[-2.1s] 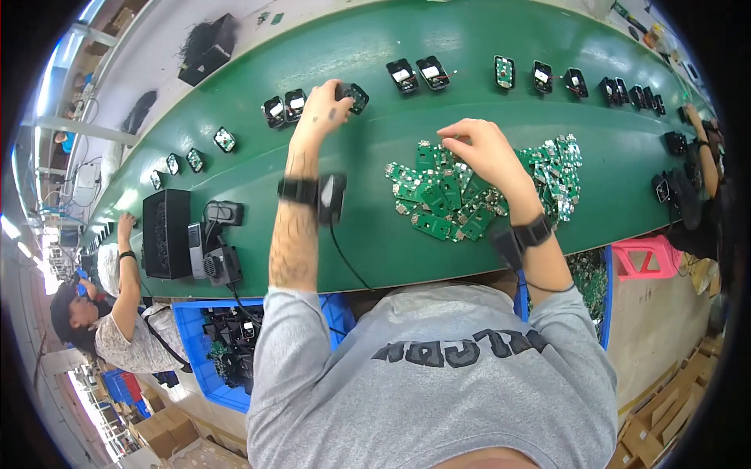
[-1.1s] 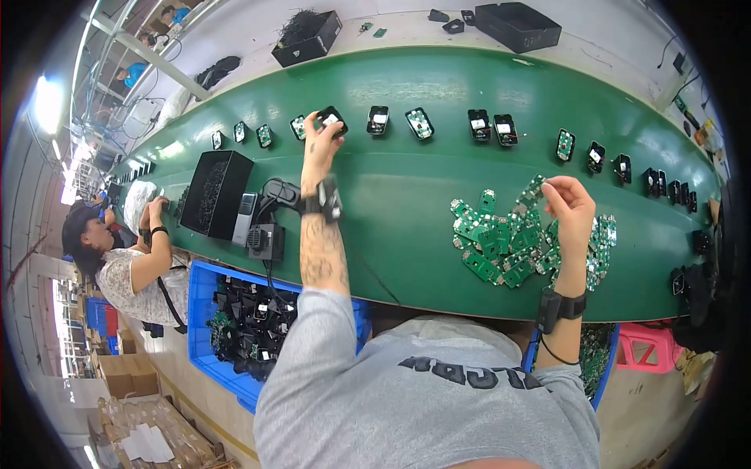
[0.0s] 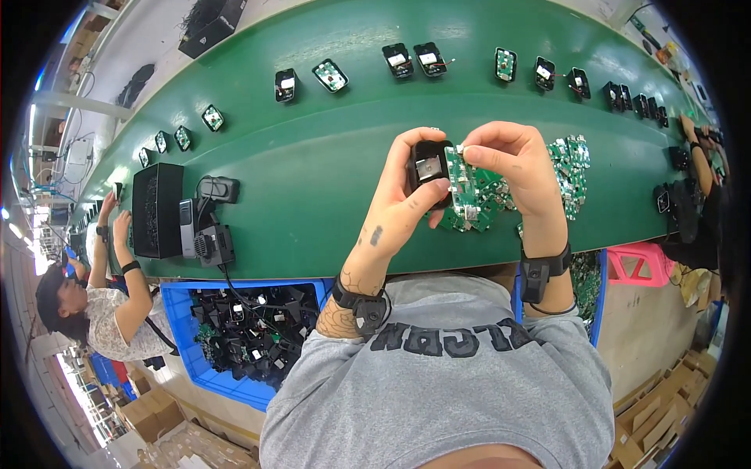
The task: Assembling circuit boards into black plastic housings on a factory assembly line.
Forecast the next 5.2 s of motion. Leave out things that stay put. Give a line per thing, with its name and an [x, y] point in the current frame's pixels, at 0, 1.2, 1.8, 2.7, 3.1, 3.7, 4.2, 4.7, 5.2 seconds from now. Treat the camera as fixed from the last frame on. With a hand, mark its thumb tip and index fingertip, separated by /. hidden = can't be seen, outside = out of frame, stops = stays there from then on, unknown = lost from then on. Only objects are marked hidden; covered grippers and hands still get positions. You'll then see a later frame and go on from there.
black plastic housing: [431, 174] [431, 175] [444, 174] [463, 185] [458, 167] [464, 176] [456, 173] stops
green circuit board: [461, 182] [453, 187] [446, 174] [463, 186] [462, 164] [465, 174] [465, 171] [468, 173] hidden
left hand: [446, 182]/[438, 134] [457, 180]/[441, 139] [452, 202]/[445, 129] [470, 201]/[462, 141] [470, 179]/[452, 127] [458, 190]/[448, 147] [455, 187]/[455, 143] stops
right hand: [468, 154]/[464, 147] [465, 159]/[464, 151] [463, 156]/[464, 143] [463, 192]/[454, 151] [476, 166]/[493, 120] [496, 170]/[477, 161] [483, 193]/[484, 194] [484, 194]/[485, 194] [473, 189]/[473, 186]

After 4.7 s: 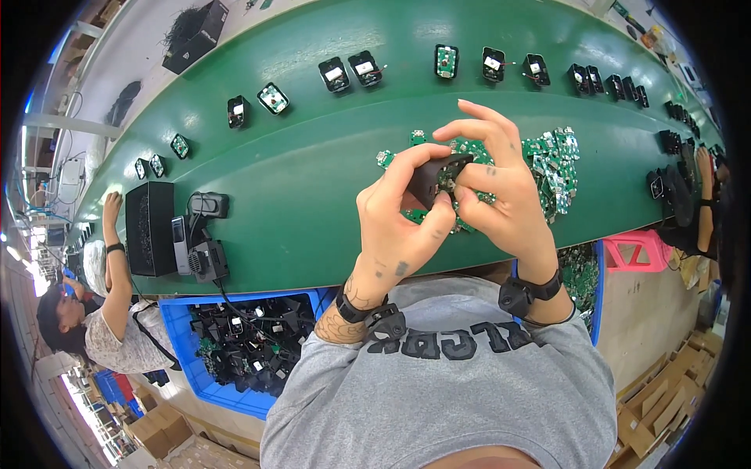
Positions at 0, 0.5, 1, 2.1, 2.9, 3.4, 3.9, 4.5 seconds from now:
black plastic housing: [437, 178] [434, 179] [459, 184] [441, 144] [387, 56] stops
black plastic housing: [236, 111] [236, 111] [236, 111] [236, 111] [236, 111] [222, 120] [217, 117] [496, 130]
green circuit board: [449, 176] hidden hidden [447, 142] [387, 55] stops
green circuit board: hidden hidden hidden hidden hidden [477, 144] [528, 131] [538, 141]
left hand: [443, 196]/[440, 149] [443, 194]/[436, 151] [461, 196]/[457, 158] [433, 156]/[423, 114] [282, 51]/[275, 40] [232, 113]/[224, 107] [211, 129]/[215, 113] [371, 142]/[374, 90]
right hand: [469, 196]/[470, 196] [457, 191]/[457, 188] [478, 180]/[471, 167] [455, 185]/[447, 152] [486, 156]/[487, 143] [491, 138]/[489, 131] [536, 125]/[535, 119] [555, 129]/[548, 117]

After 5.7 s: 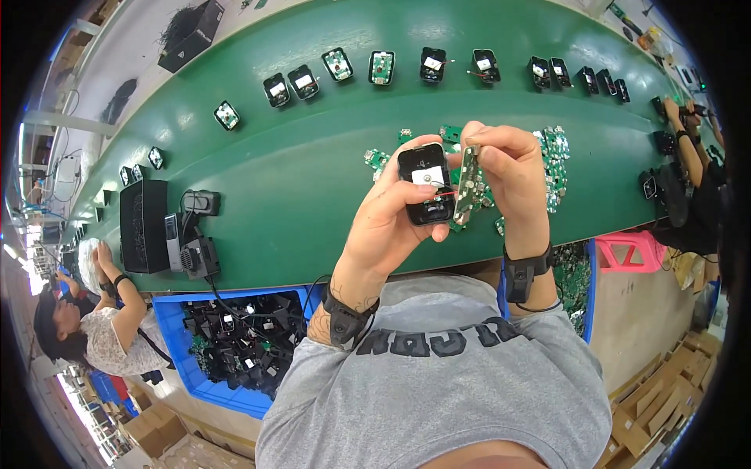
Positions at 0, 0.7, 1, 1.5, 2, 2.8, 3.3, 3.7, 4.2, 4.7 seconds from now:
black plastic housing: [426, 184] [440, 201] [447, 199] [442, 191] [445, 184] [445, 184] [414, 163] [430, 165] [435, 162] [427, 168]
green circuit board: [468, 184] [462, 198] [452, 198] [445, 191] [449, 181] [447, 179] [419, 155] [432, 164] [435, 160] [437, 170]
left hand: [424, 187]/[433, 140] [442, 203]/[449, 148] [435, 226]/[454, 141] [467, 223]/[435, 126] [462, 215]/[430, 121] [457, 190]/[447, 139] [428, 161]/[397, 114] [446, 173]/[419, 127] [419, 172]/[418, 137] [430, 183]/[416, 144]
right hand: [475, 155]/[466, 141] [469, 174]/[463, 154] [465, 176]/[460, 159] [456, 169]/[453, 151] [447, 174]/[439, 143] [444, 178]/[440, 144] [457, 177]/[457, 148] [454, 160]/[447, 146] [449, 194]/[443, 184] [458, 181]/[463, 183]

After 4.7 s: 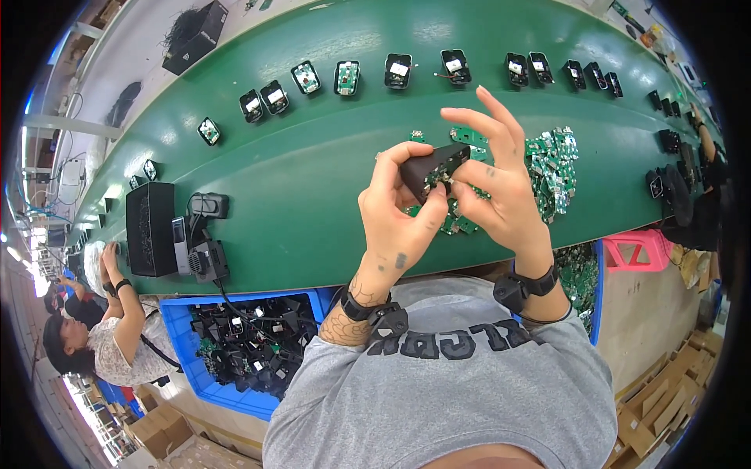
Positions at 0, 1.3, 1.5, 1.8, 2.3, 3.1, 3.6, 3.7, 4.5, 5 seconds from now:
black plastic housing: [433, 171] [424, 162] [427, 177] [438, 192] [422, 165] [382, 124] [319, 68] [228, 82] [218, 121] [212, 119]
black plastic housing: [251, 106] [251, 106] [251, 106] [251, 106] [251, 106] [251, 106] [251, 106] [251, 106] [251, 106] [220, 112]
green circuit board: [444, 172] [429, 177] [427, 178] [438, 193] [433, 162] [385, 129] [323, 74] [234, 83] [221, 120] [220, 117]
green circuit board: hidden hidden hidden hidden hidden hidden hidden hidden [486, 147] [452, 122]
left hand: [436, 187]/[421, 147] [436, 174]/[416, 138] [412, 175]/[434, 171] [421, 186]/[438, 194] [432, 176]/[420, 145] [390, 145]/[362, 122] [329, 92]/[301, 76] [235, 96]/[213, 85] [216, 120]/[221, 104] [241, 118]/[234, 102]
right hand: [465, 184]/[470, 186] [458, 172]/[455, 164] [469, 193]/[455, 182] [466, 201]/[454, 193] [444, 180]/[447, 169] [427, 156]/[410, 132] [449, 130]/[441, 108] [468, 130]/[463, 110] [491, 129]/[495, 121] [472, 119]/[466, 108]

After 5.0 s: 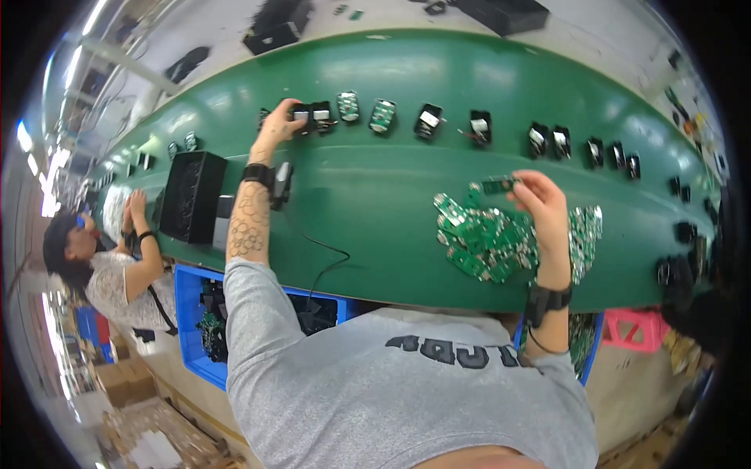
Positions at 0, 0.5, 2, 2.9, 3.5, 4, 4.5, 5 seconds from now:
black plastic housing: [300, 118] [407, 175] [493, 239] [508, 227] [509, 218] [503, 210] [506, 224] [514, 223]
green circuit board: [499, 185] [497, 190] [511, 264] [504, 230] [509, 219] [499, 214] [501, 229] [509, 227]
left hand: [303, 121]/[300, 105] [398, 176]/[397, 147] [493, 246]/[495, 203] [500, 262]/[491, 187] [513, 248]/[496, 185] [506, 229]/[483, 178] [503, 232]/[491, 174] [509, 252]/[496, 183]
right hand: [517, 187]/[514, 175] [512, 209]/[514, 195] [513, 248]/[517, 229] [521, 223]/[530, 214] [530, 216]/[537, 220] [523, 213]/[527, 217] [505, 225]/[500, 196] [513, 242]/[525, 194]

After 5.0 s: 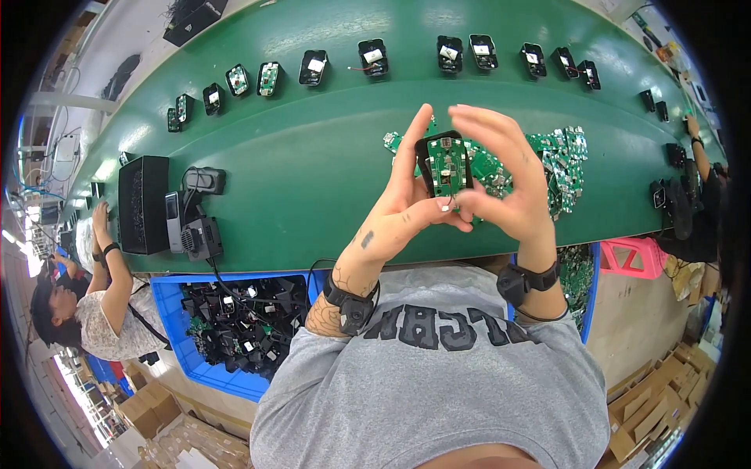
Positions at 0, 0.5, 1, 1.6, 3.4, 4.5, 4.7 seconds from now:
black plastic housing: [445, 165] [458, 174] [459, 165] [427, 145] [440, 170] [430, 185] [418, 165]
green circuit board: [447, 168] [458, 174] [459, 163] [427, 144] [449, 169] [429, 185] [421, 164]
left hand: [451, 203]/[423, 113] [464, 202]/[441, 116] [465, 188]/[437, 110] [440, 169]/[411, 110] [443, 185]/[438, 141] [412, 169]/[425, 167] [419, 168]/[421, 149]
right hand: [454, 188]/[459, 122] [469, 212]/[460, 145] [459, 173]/[444, 135] [454, 167]/[452, 135] [468, 184]/[470, 180] [459, 199]/[447, 188] [445, 177]/[447, 163]

